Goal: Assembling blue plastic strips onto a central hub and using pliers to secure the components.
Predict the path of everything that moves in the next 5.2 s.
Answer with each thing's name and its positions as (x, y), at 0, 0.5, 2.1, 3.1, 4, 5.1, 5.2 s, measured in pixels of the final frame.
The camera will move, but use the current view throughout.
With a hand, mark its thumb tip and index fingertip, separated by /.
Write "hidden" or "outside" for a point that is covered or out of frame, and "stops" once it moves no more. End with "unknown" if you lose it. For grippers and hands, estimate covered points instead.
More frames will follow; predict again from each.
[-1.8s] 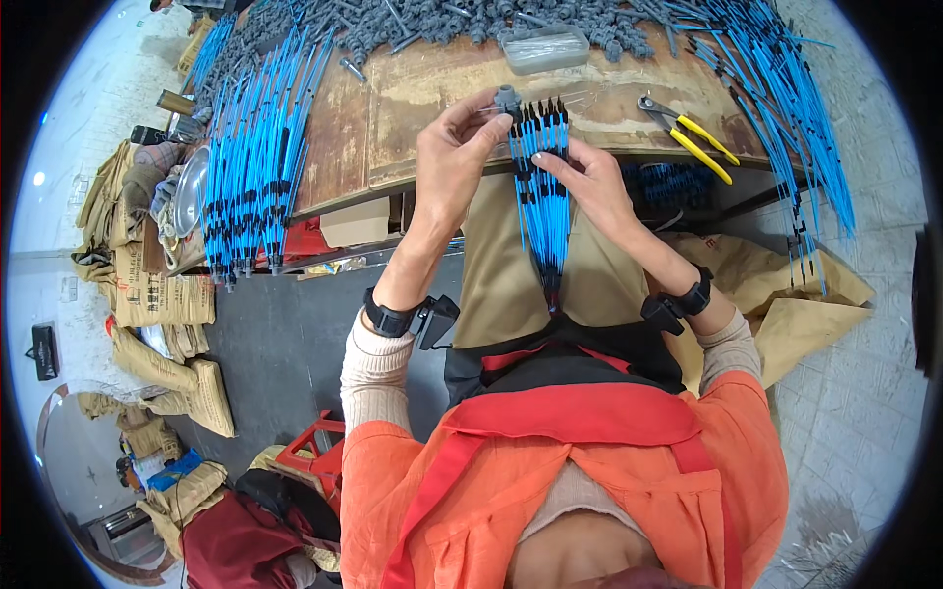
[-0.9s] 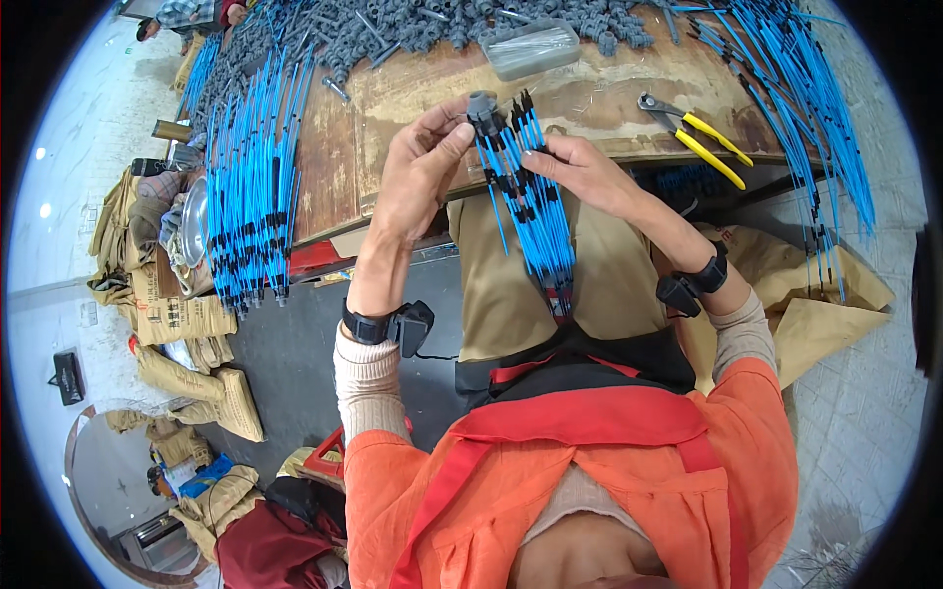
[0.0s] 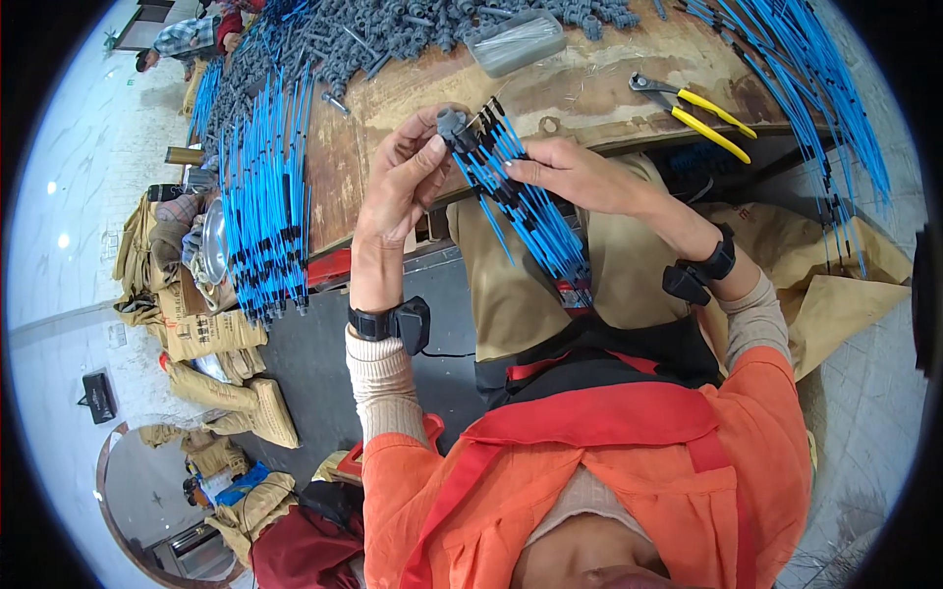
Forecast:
blue rib bundle with gray hub: (516, 202) (524, 202) (510, 226) (484, 254) (510, 242) (473, 283) (468, 286)
yellow-handled pliers: (688, 110) (688, 110) (688, 110) (688, 110) (688, 110) (480, 238) (467, 244)
left hand: (443, 137)/(452, 110) (458, 136)/(467, 109) (459, 152)/(457, 141) (438, 198)/(434, 193) (482, 193)/(473, 188) (472, 245)/(464, 234) (467, 246)/(456, 240)
right hand: (506, 166)/(512, 181) (513, 173)/(518, 187) (487, 193)/(508, 201) (478, 238)/(484, 236) (510, 222)/(525, 215) (527, 240)/(495, 215) (513, 245)/(488, 221)

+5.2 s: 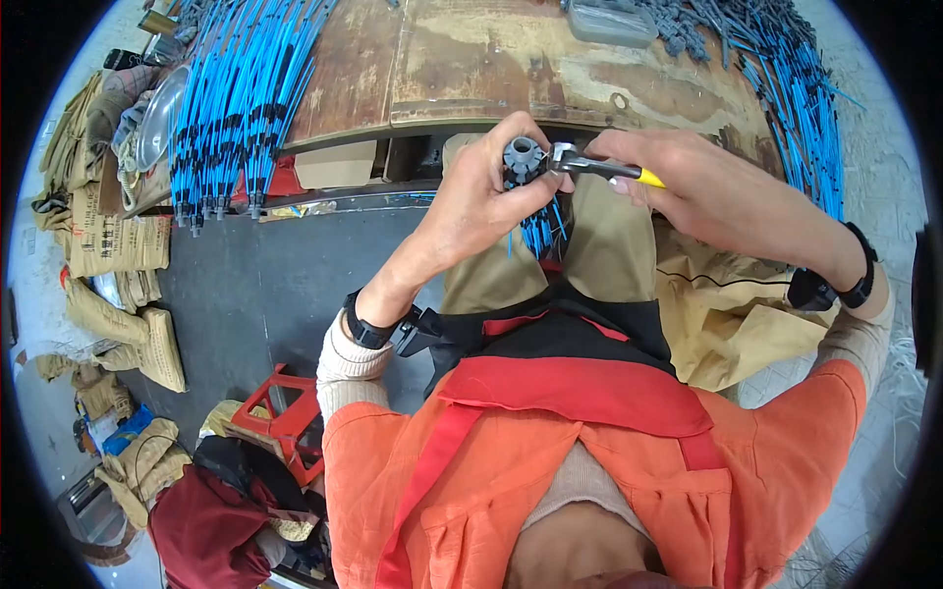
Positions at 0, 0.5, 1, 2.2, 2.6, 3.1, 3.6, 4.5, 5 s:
blue rib bundle with gray hub: (539, 218) (521, 220) (532, 201) (543, 196) (547, 204) (540, 210) (538, 208) stops
yellow-handled pliers: (609, 169) (609, 194) (617, 167) (610, 174) (635, 175) (635, 180) (624, 158) (610, 169) (628, 174)
left hand: (555, 175)/(545, 165) (532, 187)/(529, 160) (553, 166)/(565, 129) (554, 160)/(557, 116) (560, 169)/(558, 148) (550, 181)/(554, 162) (558, 172)/(553, 130) (567, 183)/(556, 149) (567, 177)/(570, 132)
right hand: (627, 190)/(606, 158) (613, 229)/(606, 171) (617, 201)/(624, 150) (607, 183)/(614, 193) (636, 180)/(640, 216) (630, 182)/(656, 227) (628, 164)/(638, 174) (621, 210)/(603, 161) (635, 198)/(628, 180)

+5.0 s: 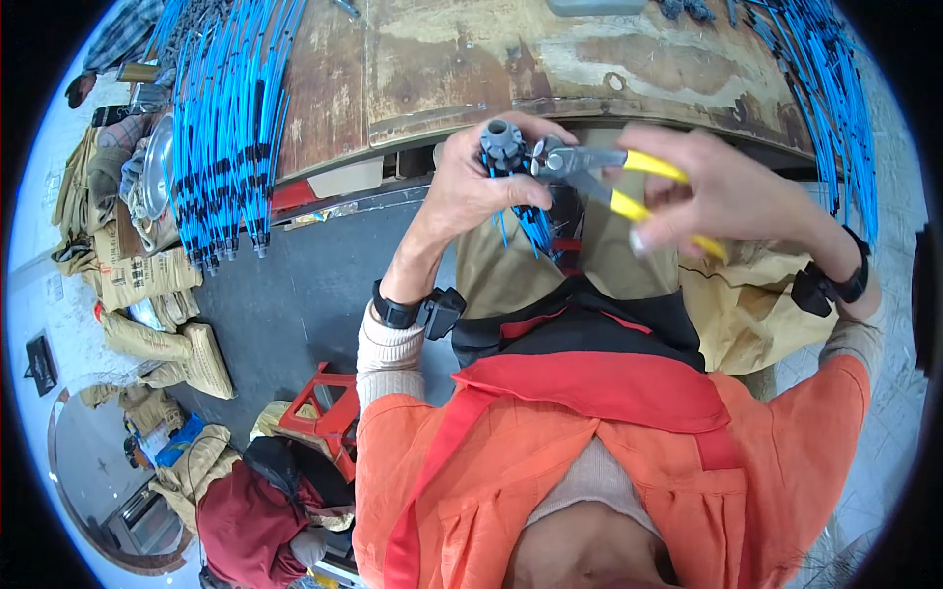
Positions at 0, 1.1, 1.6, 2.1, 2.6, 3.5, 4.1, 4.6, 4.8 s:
blue rib bundle with gray hub: (529, 218) (535, 197) (538, 216) (534, 220) (393, 221) hidden hidden hidden hidden
yellow-handled pliers: (625, 180) (620, 147) (621, 181) (618, 172) (711, 77) (729, 78) stops
blue rib bundle with black joints: hidden hidden hidden hidden hidden (719, 234) (514, 251) (547, 248) (582, 242)
left hand: (556, 190)/(556, 134) (563, 169)/(568, 121) (566, 187)/(549, 158) (567, 190)/(549, 164) (217, 190)/(242, 194) (551, 215)/(571, 199) (509, 306)/(504, 291) (514, 285)/(535, 264) (551, 296)/(564, 271)
right hand: (634, 209)/(628, 182) (639, 187)/(657, 156) (621, 194)/(636, 205) (634, 197)/(658, 179) (687, 99)/(706, 65) (708, 282)/(688, 246) (532, 314)/(530, 281) (584, 289)/(560, 276) (612, 282)/(592, 267)

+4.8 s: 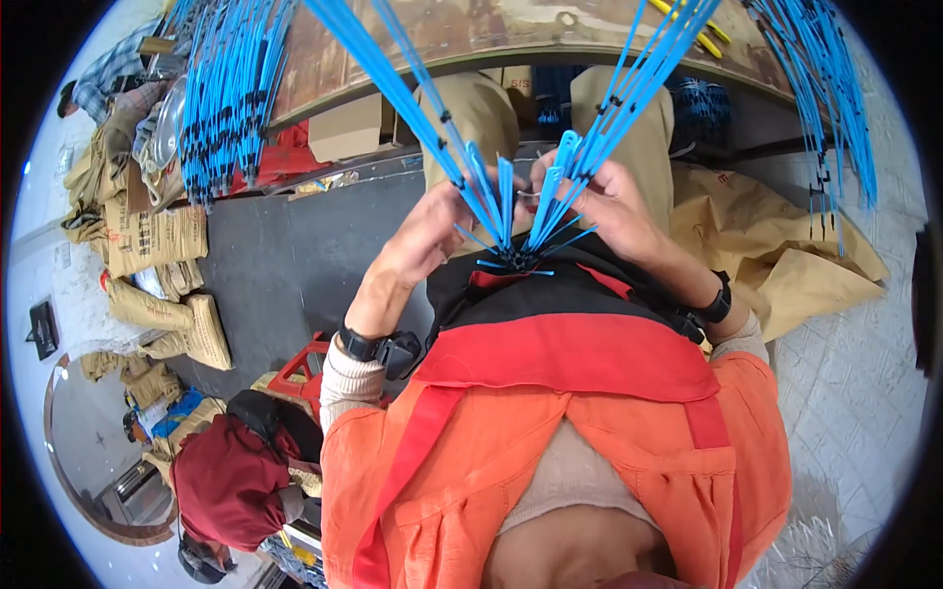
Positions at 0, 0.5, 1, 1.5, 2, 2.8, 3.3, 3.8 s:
blue rib bundle with black joints: (519, 147) (568, 128) (528, 103) (487, 97) (522, 87) (548, 159) (552, 175) (547, 190)
gray plastic hub: hidden hidden hidden hidden hidden (521, 171) (532, 195) (530, 213)
left hand: (485, 194)/(506, 181) (558, 215)/(558, 202) (523, 206)/(529, 165) (485, 176)/(491, 165) (503, 170)/(525, 151) (520, 228)/(521, 210) (521, 238)/(522, 209) (520, 236)/(517, 211)
right hand: (553, 187)/(535, 177) (586, 192)/(572, 174) (546, 182)/(532, 167) (549, 191)/(527, 157) outside (525, 152)/(525, 162) (530, 165)/(522, 177) (529, 197)/(524, 190)

